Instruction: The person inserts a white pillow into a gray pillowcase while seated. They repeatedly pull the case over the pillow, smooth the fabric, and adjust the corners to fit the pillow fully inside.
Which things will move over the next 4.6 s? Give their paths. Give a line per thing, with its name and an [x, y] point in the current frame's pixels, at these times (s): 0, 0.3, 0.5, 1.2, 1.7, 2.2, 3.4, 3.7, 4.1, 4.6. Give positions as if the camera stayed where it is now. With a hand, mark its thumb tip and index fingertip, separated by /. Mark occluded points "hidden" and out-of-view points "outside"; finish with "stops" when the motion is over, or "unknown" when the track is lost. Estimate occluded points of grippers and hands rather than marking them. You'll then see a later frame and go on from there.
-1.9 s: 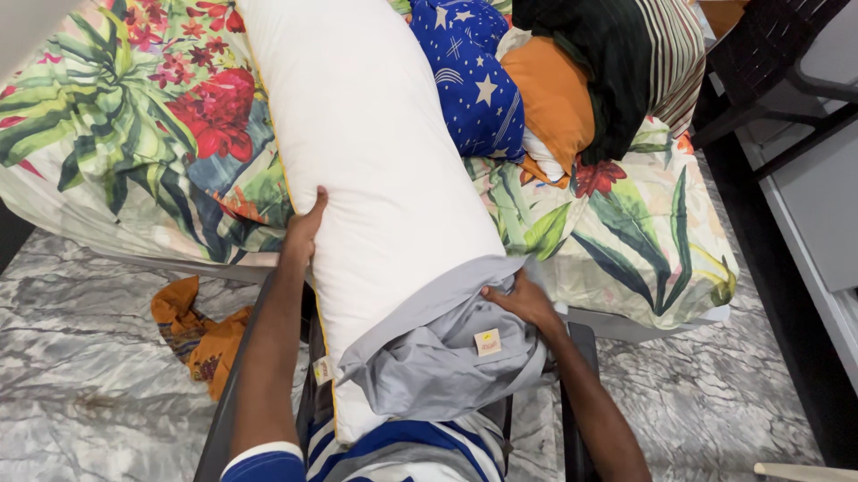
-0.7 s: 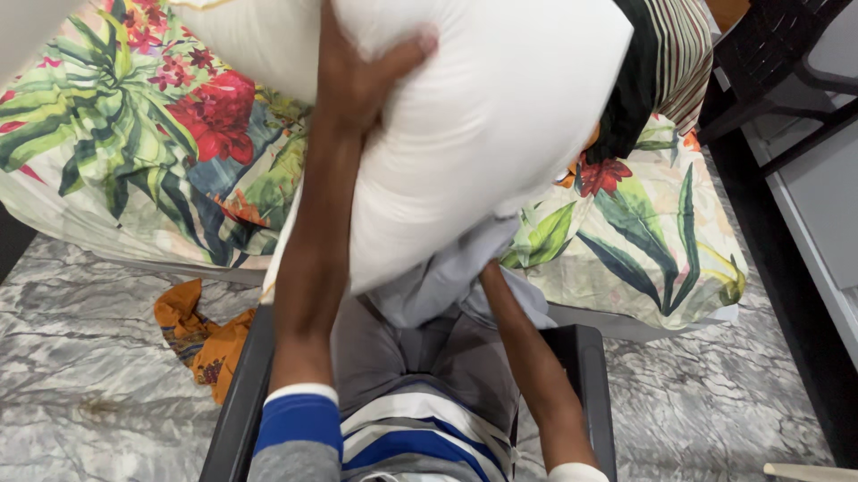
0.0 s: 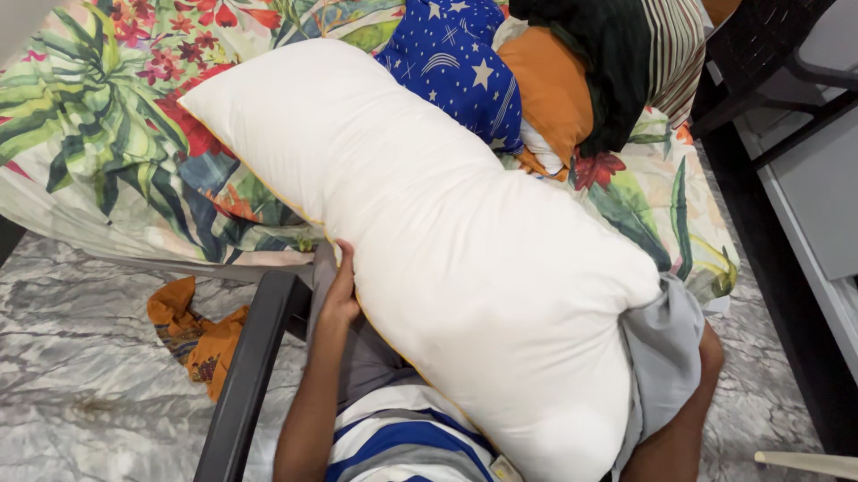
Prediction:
long white pillow: [422, 234] [421, 234] [406, 223] [384, 123] [331, 133] [343, 99] [334, 107] stops
gray pillowcase: [660, 355] [655, 360] [625, 360] [467, 311] [450, 296] [445, 258] [437, 237] [446, 259] [439, 258] [429, 277]
left hand: [339, 240]/[369, 244] [328, 206]/[353, 216] [337, 201]/[347, 194] [265, 42]/[219, 34] [312, 164]/[247, 165] [301, 136]/[285, 139] [355, 218]/[358, 212] [431, 267]/[391, 219] [391, 255]/[394, 256] [355, 247]/[359, 241]
right hand: [655, 377]/[622, 322] [646, 387]/[618, 336] [619, 312]/[616, 279] [441, 237]/[457, 227] [440, 236]/[446, 218] [447, 191]/[464, 172] [458, 203]/[484, 162] [459, 215]/[478, 164] [450, 244]/[466, 198] [458, 284]/[451, 261]

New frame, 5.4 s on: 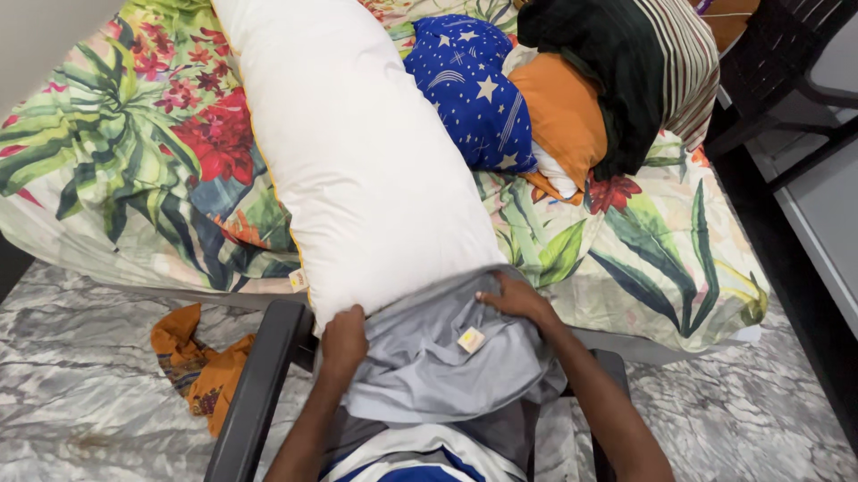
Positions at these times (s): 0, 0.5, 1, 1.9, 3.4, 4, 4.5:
gray pillowcase: [446, 351] [441, 340] [453, 327] [455, 321] [449, 326] [447, 297] [440, 315]
left hand: [359, 330]/[359, 320] [360, 325]/[352, 325] [339, 335]/[337, 334] [352, 300]/[349, 304] [337, 276]/[345, 272] [327, 268]/[322, 268] [393, 247]/[386, 252]
right hand: [479, 294]/[492, 274] [491, 277]/[511, 270] [497, 229]/[502, 218] [503, 243]/[508, 234] [421, 330]/[426, 315] [450, 227]/[454, 228] [477, 269]/[489, 256]

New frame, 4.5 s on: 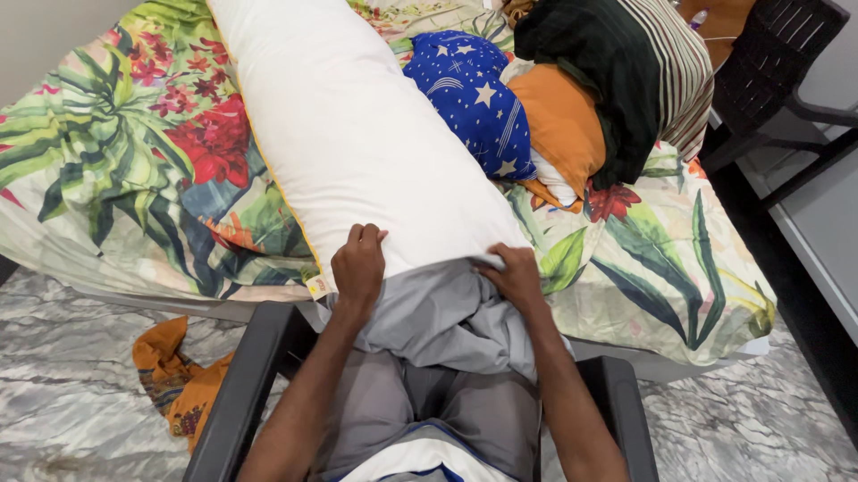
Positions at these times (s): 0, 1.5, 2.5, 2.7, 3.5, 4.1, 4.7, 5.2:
long white pillow: [355, 134] [357, 136] [364, 155] [366, 157] [361, 140] [364, 150] stops
gray pillowcase: [440, 315] [429, 273] [435, 347] [438, 342] [441, 328] [467, 312] [464, 316] [462, 321]
left hand: [391, 238]/[384, 245] [332, 240]/[316, 246] [329, 304]/[317, 312] [330, 305]/[321, 309] [332, 274]/[324, 286] [447, 234]/[435, 243] [432, 225]/[432, 209] [539, 251]/[542, 246]
right hand: [479, 268]/[491, 254] [499, 229]/[489, 237] [520, 282]/[522, 279] [519, 269]/[527, 261] [484, 259]/[500, 248] [556, 213]/[557, 204] [532, 260]/[532, 256] [546, 287]/[540, 275]

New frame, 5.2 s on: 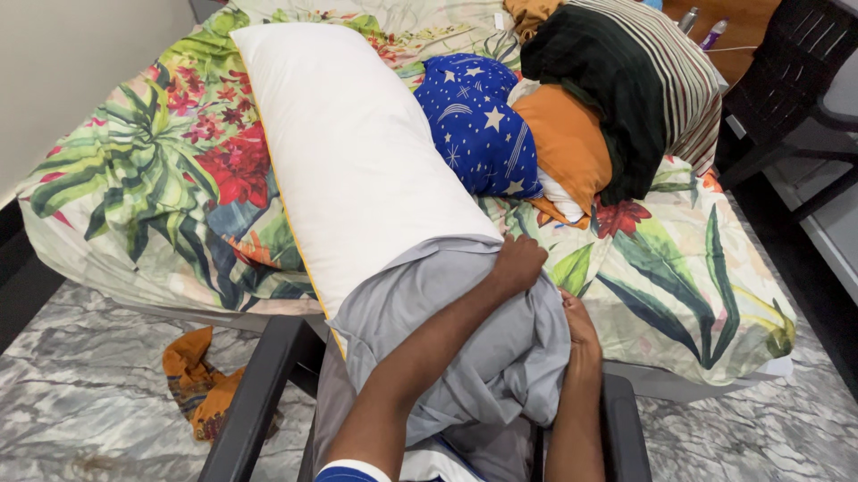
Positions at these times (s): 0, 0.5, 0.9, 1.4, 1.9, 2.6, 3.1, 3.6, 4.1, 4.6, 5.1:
gray pillowcase: [463, 335] [456, 323] [440, 342] [445, 344] [452, 337] [445, 343] [448, 338] [437, 343] [453, 337] [453, 315] [457, 303]
left hand: [535, 267]/[537, 262] [537, 229]/[542, 231] [494, 247]/[491, 244] [470, 243]/[470, 244] [444, 222]/[447, 217] [303, 268]/[302, 273] [328, 247]/[330, 259] [337, 243]/[305, 243] [421, 255]/[421, 251] [398, 216]/[384, 227] [406, 221]/[395, 228]
right hand: [544, 302]/[539, 291] [546, 307]/[521, 298] [545, 312]/[514, 310] [533, 314]/[531, 312] [535, 289]/[548, 269] [370, 287]/[373, 250] [343, 277]/[346, 271] [407, 277]/[420, 244] [517, 247]/[520, 246] [502, 253]/[504, 257] [534, 221]/[537, 220]

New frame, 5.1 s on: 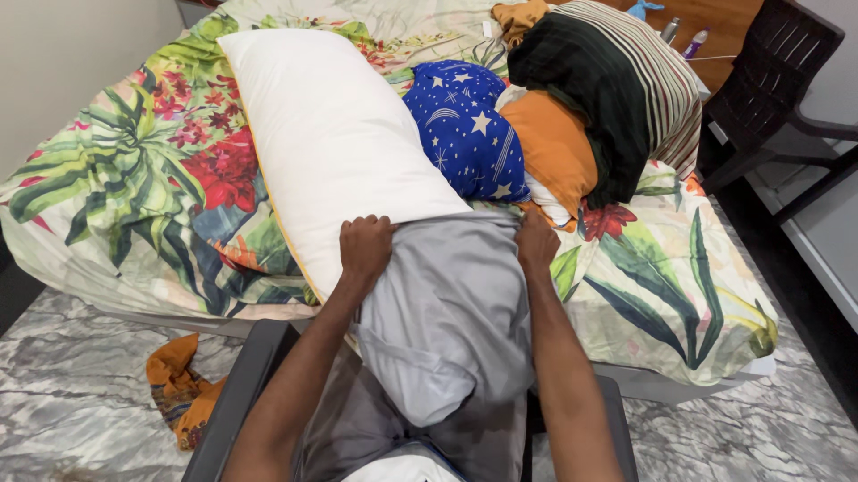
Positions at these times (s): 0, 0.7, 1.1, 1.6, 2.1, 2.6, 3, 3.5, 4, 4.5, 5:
long white pillow: [355, 171] [361, 179] [364, 146] [300, 183] [290, 184] [298, 183] stops
gray pillowcase: [446, 308] [438, 333] [466, 303] [502, 338] [506, 353] [493, 375] [498, 354] [502, 349] [495, 345] [490, 350] [463, 351]
left hand: [395, 225]/[384, 233] [470, 259]/[445, 241] [423, 238]/[430, 228] [406, 312]/[427, 317] [489, 318]/[479, 304] [482, 321]/[471, 307] [508, 310]/[484, 300] [498, 285]/[495, 292] [481, 293]/[478, 294] [471, 302]/[476, 298] [387, 348]/[369, 346]
right hand: [523, 226]/[526, 225] [511, 258]/[510, 258] [459, 223]/[488, 201] [380, 333]/[381, 325] [382, 361]/[383, 339] [522, 277]/[527, 272] [510, 230]/[513, 224] [505, 264]/[510, 245] [501, 280]/[503, 248] [499, 290]/[496, 274] [524, 267]/[517, 257]

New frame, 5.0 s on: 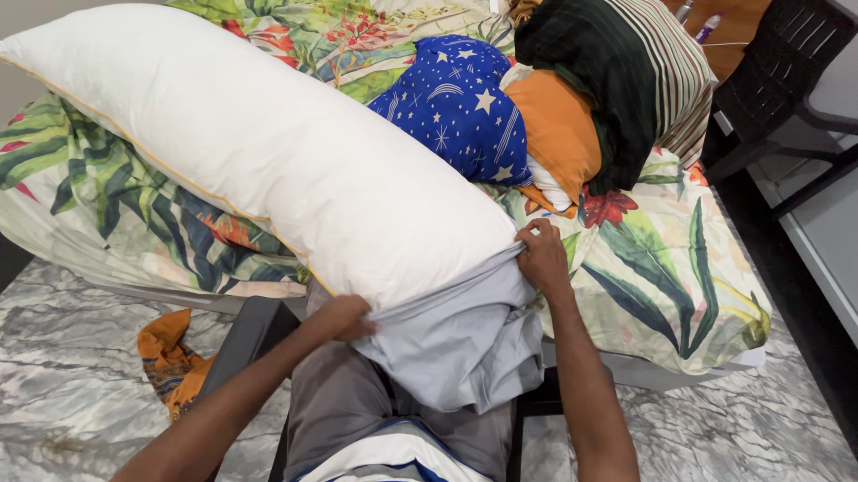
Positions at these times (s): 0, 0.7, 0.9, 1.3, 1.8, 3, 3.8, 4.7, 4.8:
gray pillowcase: [459, 332] [452, 309] [449, 315] [448, 311] [464, 313] [469, 296] [460, 293] [450, 293] [450, 290]
left hand: [382, 327]/[364, 325] [376, 291]/[367, 273] [361, 293]/[348, 281] [367, 286]/[348, 280] [487, 238]/[464, 231] [437, 183]/[438, 185] [382, 317]/[362, 309] [433, 245]/[406, 210] [441, 234]/[411, 204]
right hand: [524, 249]/[517, 239] [512, 186]/[509, 187] [497, 198]/[493, 199] [479, 180]/[480, 177] [510, 232]/[523, 223] [527, 233]/[552, 240] [519, 238]/[524, 224] [518, 235]/[507, 245] [516, 236]/[507, 246]

